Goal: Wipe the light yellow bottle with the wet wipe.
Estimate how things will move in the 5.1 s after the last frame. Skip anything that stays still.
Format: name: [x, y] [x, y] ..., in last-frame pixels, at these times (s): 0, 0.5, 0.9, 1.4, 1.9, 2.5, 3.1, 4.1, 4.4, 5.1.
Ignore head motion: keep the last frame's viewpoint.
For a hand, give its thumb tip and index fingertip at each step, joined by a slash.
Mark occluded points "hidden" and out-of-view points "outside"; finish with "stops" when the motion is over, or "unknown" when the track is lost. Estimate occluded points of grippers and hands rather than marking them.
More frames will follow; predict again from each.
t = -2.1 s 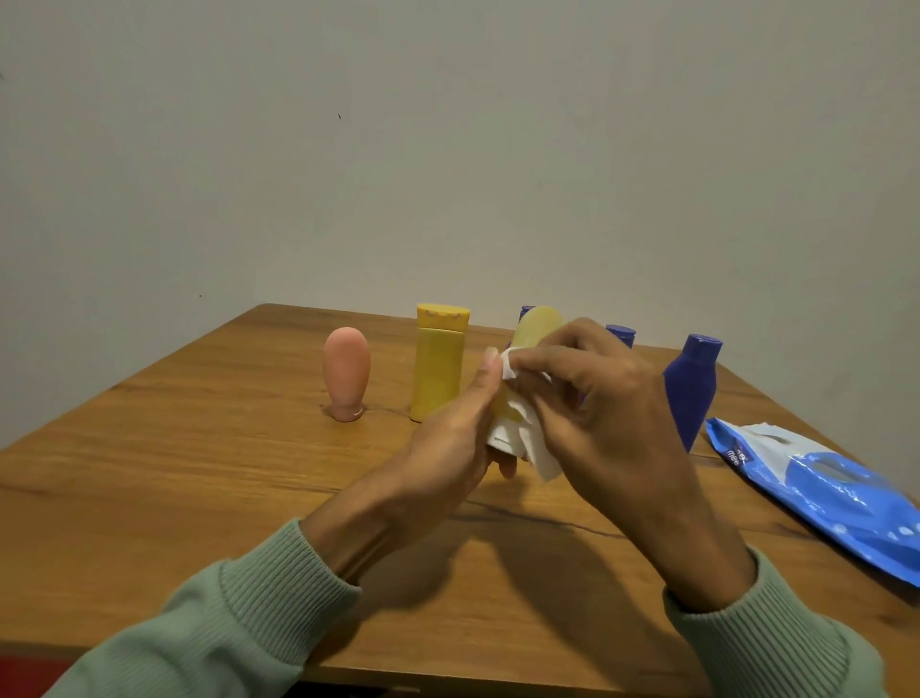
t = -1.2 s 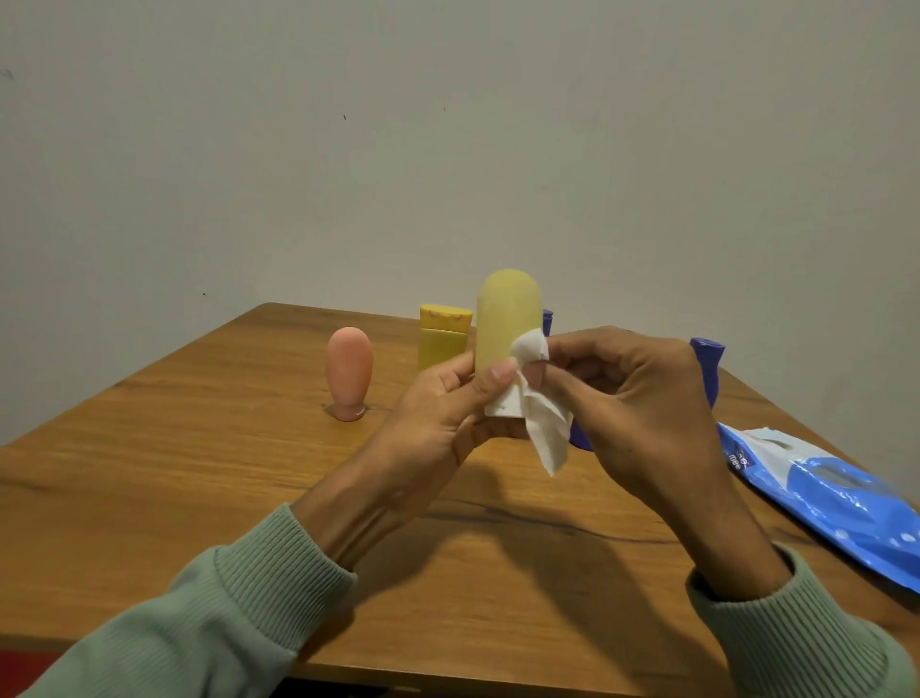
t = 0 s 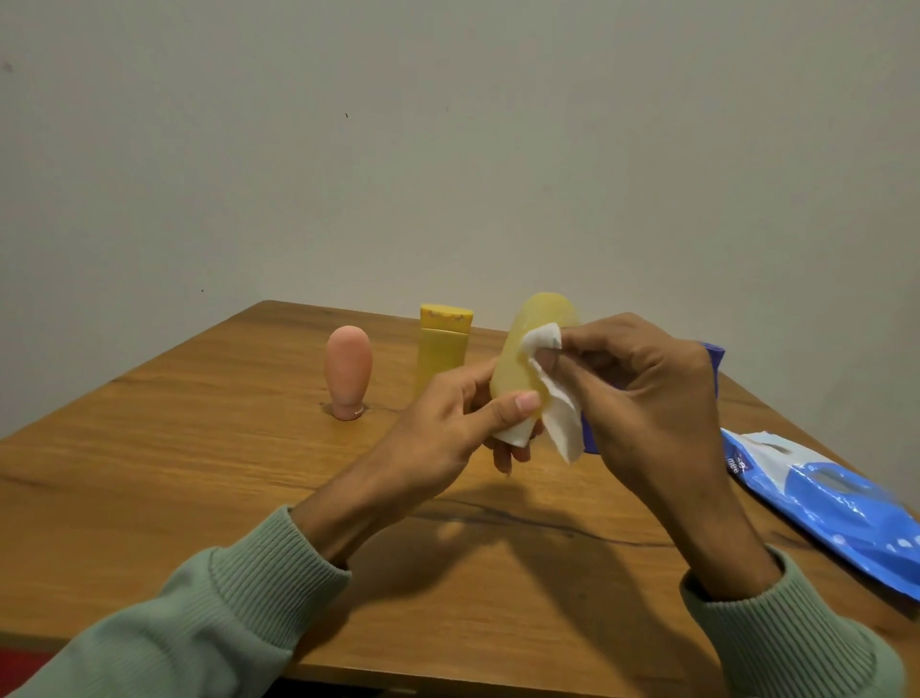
light yellow bottle with white cap: [526, 366] [525, 374] [534, 388] [540, 385] [538, 393] [533, 370] [531, 377] [532, 369] [495, 330] [464, 345]
white wet wipe: [556, 391] [554, 386] [564, 380] [577, 370] [577, 377] [577, 366] [586, 370] [584, 368] [547, 397] [563, 377]
left hand: [533, 395]/[547, 398] [542, 409]/[548, 397] [550, 418]/[554, 406] [549, 418]/[558, 400] [550, 428]/[558, 400] [543, 402]/[557, 374] [532, 408]/[554, 401] [531, 403]/[553, 382] [507, 347]/[527, 332] [471, 334]/[486, 357]
right hand: [543, 355]/[549, 322] [544, 361]/[540, 324] [554, 356]/[553, 316] [573, 340]/[573, 302] [568, 349]/[567, 313] [583, 321]/[596, 290] [578, 322]/[583, 292] [582, 313]/[594, 296] [542, 351]/[543, 337] [570, 330]/[573, 302]

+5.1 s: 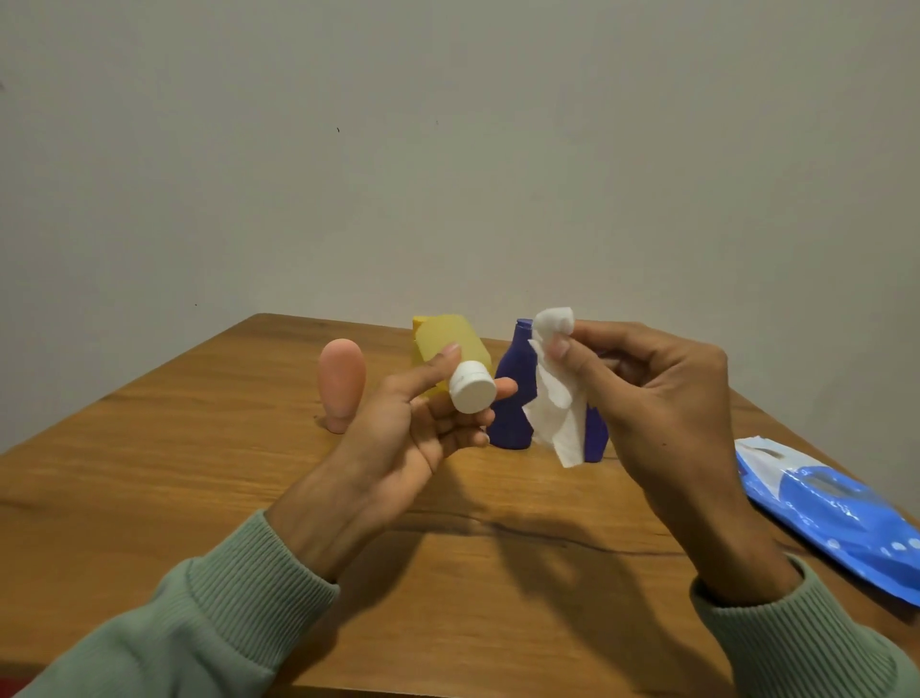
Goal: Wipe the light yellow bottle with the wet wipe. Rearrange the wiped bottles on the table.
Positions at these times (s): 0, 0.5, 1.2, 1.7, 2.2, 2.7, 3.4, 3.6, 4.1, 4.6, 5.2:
light yellow bottle with white cap: [457, 357] [448, 356] [456, 359] [457, 343] [507, 389] [487, 374] [265, 363] [264, 374] [263, 382] stops
white wet wipe: [555, 389] [495, 413] [498, 414] [520, 401] [542, 394] [549, 390] [319, 441] [299, 444] [270, 462] [228, 474] [123, 556]
left hand: [464, 347]/[479, 369] [470, 356]/[487, 363] [473, 361]/[487, 364] [472, 352]/[491, 363] [529, 424]/[531, 395] [497, 420]/[499, 380] [282, 388]/[267, 348] [274, 400]/[258, 365] [275, 410]/[265, 379] [226, 407]/[215, 354] [159, 379]/[159, 354]
right hand: [561, 342]/[563, 314] [492, 406]/[491, 362] [497, 410]/[502, 375] [520, 390]/[522, 353] [542, 366]/[537, 335] [547, 354]/[558, 329] [322, 409]/[318, 395] [303, 413]/[302, 400] [275, 428]/[276, 414] [240, 438]/[236, 422] [92, 500]/[116, 475]

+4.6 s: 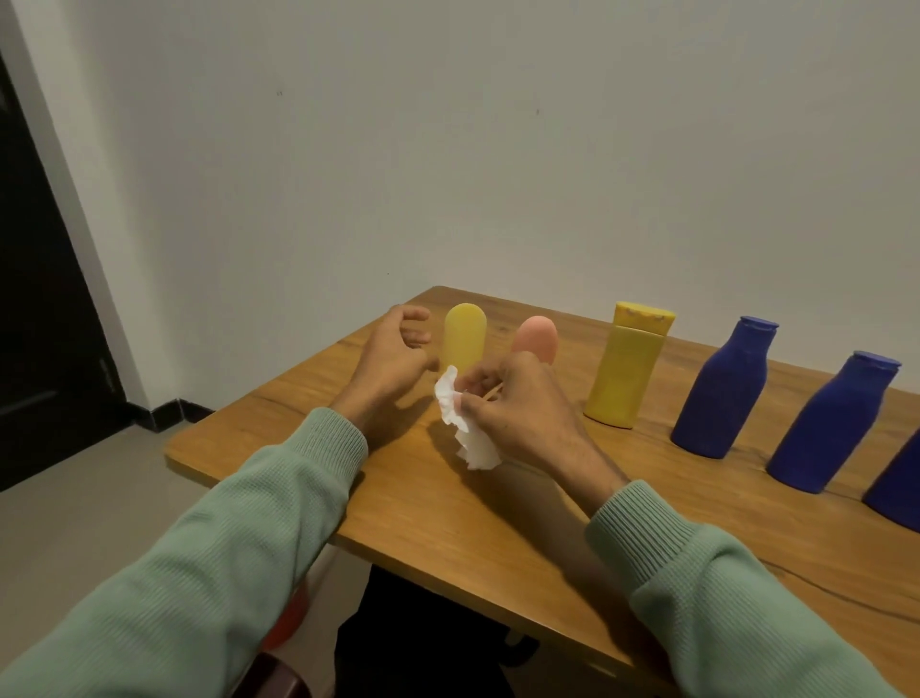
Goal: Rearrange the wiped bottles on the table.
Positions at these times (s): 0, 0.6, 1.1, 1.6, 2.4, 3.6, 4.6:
white wet wipe: [464, 420] [400, 466] [400, 466] [400, 466] hidden hidden hidden
blue bottle: [900, 486] [900, 486] [900, 486] [900, 486] outside [859, 360] [863, 360]
left hand: [435, 363]/[430, 317] [400, 332]/[405, 311] [544, 313]/[547, 293] [851, 304]/[877, 260] outside [869, 325]/[869, 308] [874, 332]/[865, 314]
right hand: [457, 392]/[452, 377] [360, 419]/[371, 403] [539, 349]/[540, 334] [853, 309]/[856, 305] outside [884, 323]/[881, 308] [894, 340]/[899, 314]

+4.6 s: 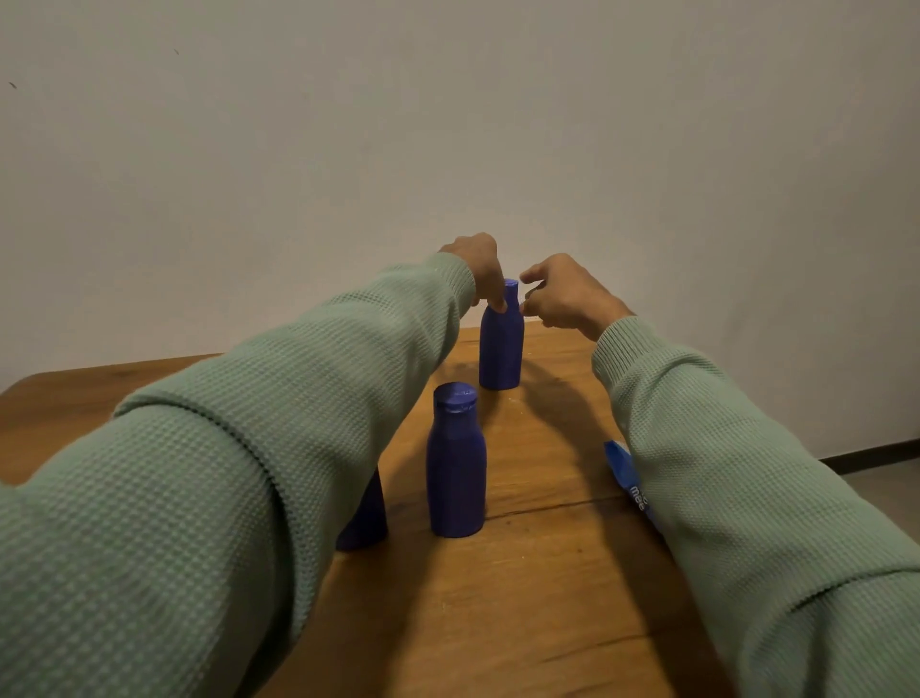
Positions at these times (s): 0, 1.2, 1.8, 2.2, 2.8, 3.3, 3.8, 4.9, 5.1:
blue bottle: [502, 338] [463, 349] stops
slim blue bottle: [456, 462] [456, 467] [421, 342] [417, 347] [415, 350] [392, 361] stops
wide blue bottle: [365, 511] [365, 511] [365, 511] [365, 511] [365, 511] [365, 511] [365, 511] [319, 362] [315, 355]
left hand: [504, 304]/[491, 288] [460, 428]/[445, 409] [414, 303]/[414, 293] [411, 311]/[410, 301] [410, 317]/[407, 303] [370, 295]/[361, 284] [284, 358]/[314, 345] [304, 330]/[306, 317] [301, 327]/[300, 314]
right hand: [521, 307]/[521, 274] [462, 432]/[457, 403] [422, 308]/[422, 294] [418, 313]/[418, 300] [418, 320]/[423, 299] [414, 287]/[423, 257] [365, 390]/[348, 358] [307, 340]/[313, 316] [304, 336]/[310, 313]

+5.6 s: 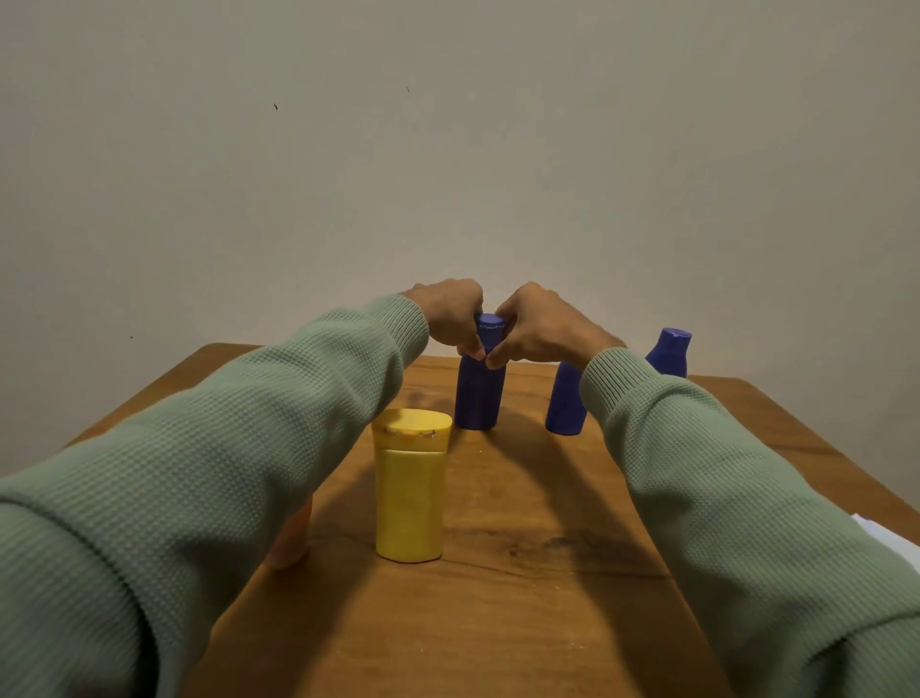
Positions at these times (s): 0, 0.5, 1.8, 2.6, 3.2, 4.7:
yellow flip-top bottle: [411, 485] [411, 485] [411, 485] [414, 482] [387, 372] [391, 377]
left hand: [482, 352]/[477, 339] [471, 350]/[473, 334] [425, 324]/[423, 325] [396, 434]/[399, 411] [371, 331]/[369, 316] [343, 336]/[338, 299]
right hand: [487, 361]/[488, 338] [496, 363]/[489, 334] [506, 321]/[505, 321] [429, 446]/[429, 422] [386, 335]/[392, 313] [396, 321]/[412, 287]

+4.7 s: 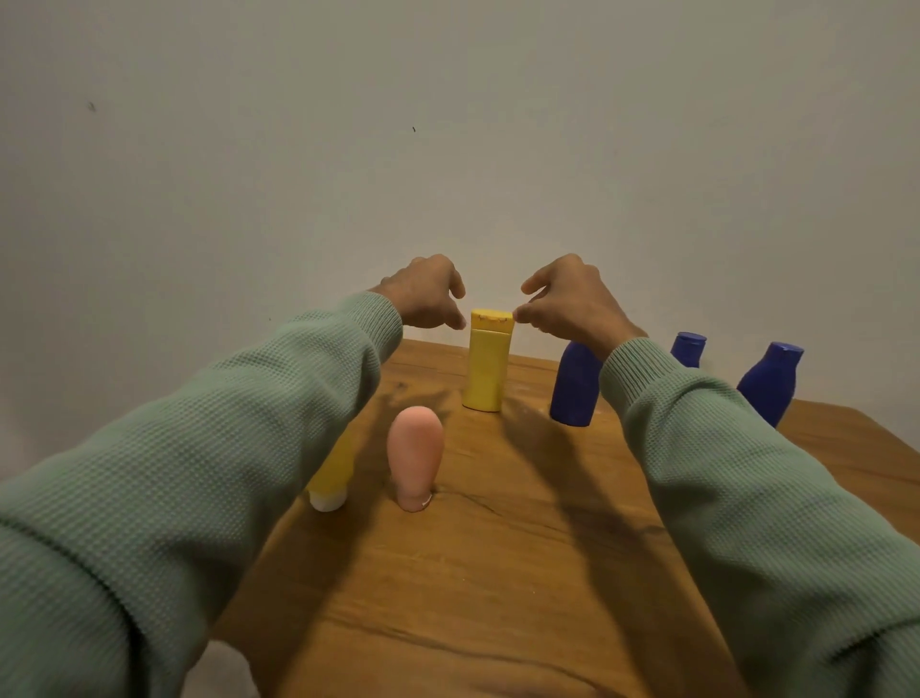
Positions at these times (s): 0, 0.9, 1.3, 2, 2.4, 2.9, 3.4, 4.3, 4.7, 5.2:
light yellow bottle with white cap: [333, 469] [333, 469] [333, 469] [333, 469] [333, 469] [333, 469] [333, 469] [318, 446] [313, 369] [326, 358]
pink squeeze bottle: [415, 456] [417, 455] [415, 432] [403, 359] [402, 366] [401, 367] [387, 382] stops
left hand: [466, 324]/[460, 293] [411, 430]/[407, 402] [405, 405]/[408, 391] [397, 338]/[399, 330] [398, 346]/[397, 336] [393, 351]/[390, 331] [351, 351]/[341, 344] [314, 419]/[310, 406] [315, 348]/[307, 336] [326, 341]/[316, 329]
right hand: [511, 314]/[525, 286] [429, 430]/[432, 395] [422, 398]/[424, 387] [413, 337]/[411, 326] [409, 341]/[411, 329] [406, 340]/[415, 316] [368, 343]/[383, 316] [326, 408]/[335, 396] [320, 341]/[331, 328] [329, 332]/[341, 320]

